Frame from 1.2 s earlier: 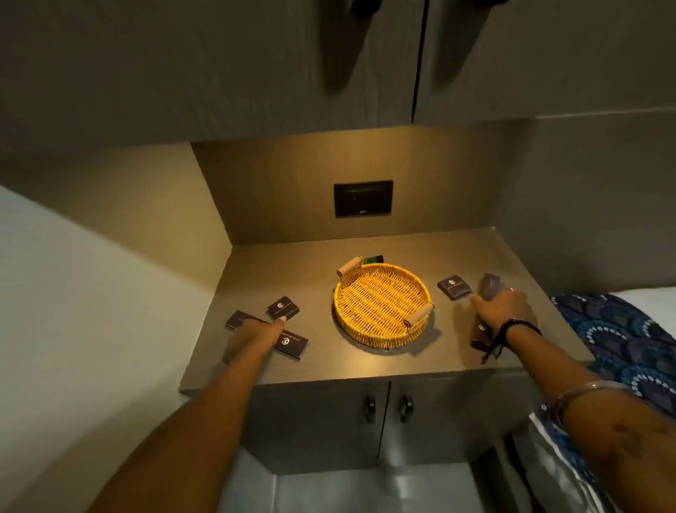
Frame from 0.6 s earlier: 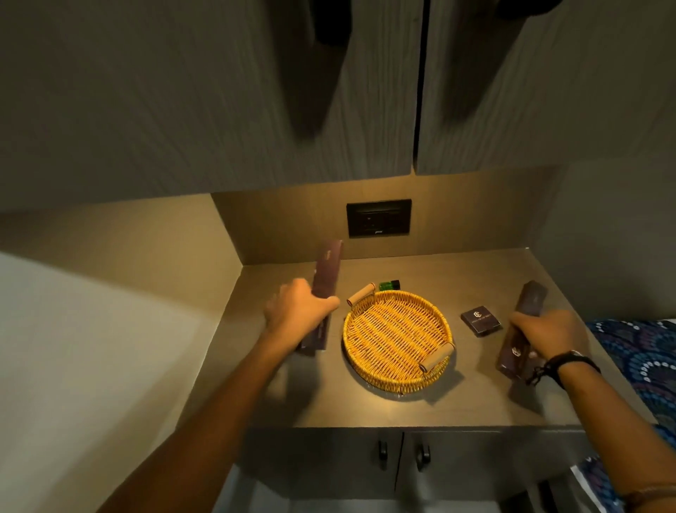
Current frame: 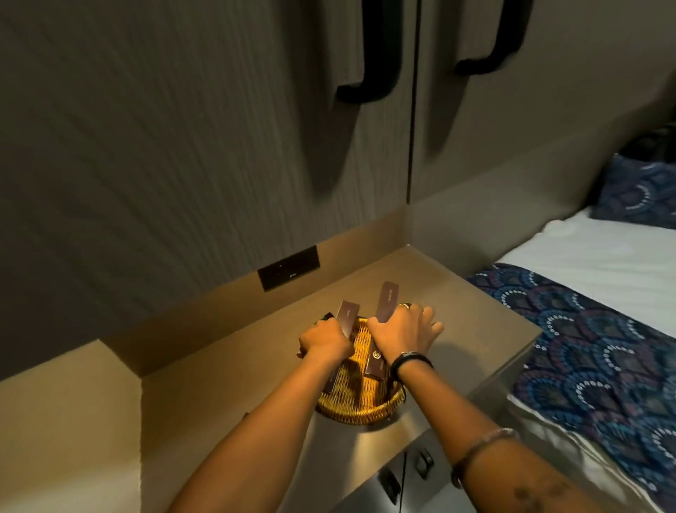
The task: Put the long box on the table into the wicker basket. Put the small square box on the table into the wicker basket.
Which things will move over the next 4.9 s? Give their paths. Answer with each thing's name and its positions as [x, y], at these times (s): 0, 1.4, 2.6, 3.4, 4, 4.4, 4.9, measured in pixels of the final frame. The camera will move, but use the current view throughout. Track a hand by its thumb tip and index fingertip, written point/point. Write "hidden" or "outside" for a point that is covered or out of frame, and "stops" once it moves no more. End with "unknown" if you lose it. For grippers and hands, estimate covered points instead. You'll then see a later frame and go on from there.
long brown box: [381, 330] [385, 356] stops
small square brown box: [252, 433] [252, 433] [256, 434] [349, 354] [363, 368] [354, 377] [354, 377]
small square brown box: [412, 316] [412, 316] [410, 323] [427, 327] [424, 332] [429, 299] [360, 337]
left hand: [346, 348]/[334, 338] [246, 389]/[236, 395] [261, 417]/[261, 431] [363, 357]/[344, 342] [368, 366]/[353, 362] [321, 347]/[322, 349] [291, 388]/[289, 389]
right hand: [377, 317]/[392, 325] [423, 315]/[415, 295] [407, 341]/[414, 325] [432, 336]/[423, 317] [436, 332]/[427, 316] [438, 300]/[433, 281] [362, 329]/[364, 327]

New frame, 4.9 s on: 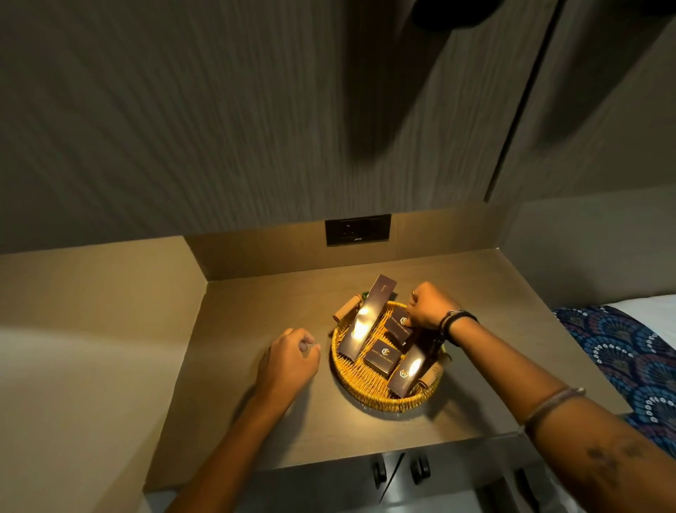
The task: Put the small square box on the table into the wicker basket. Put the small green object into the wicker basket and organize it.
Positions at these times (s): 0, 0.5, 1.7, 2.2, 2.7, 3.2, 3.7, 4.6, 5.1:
small square brown box: [400, 325] [394, 333] [393, 342] stops
small green bottle: [365, 295] [365, 295] hidden hidden [366, 269] [399, 302] [400, 316] [363, 332] [363, 332]
left hand: [315, 344]/[313, 343] [328, 344]/[327, 345] [303, 348]/[297, 354] [326, 320]/[319, 321] [340, 308]/[334, 300] [355, 302]/[353, 302] [348, 307]/[352, 300] [343, 311]/[346, 305] [323, 355]/[323, 363]
right hand: [405, 318]/[408, 317] [399, 334]/[404, 330] [359, 295]/[363, 294] unknown

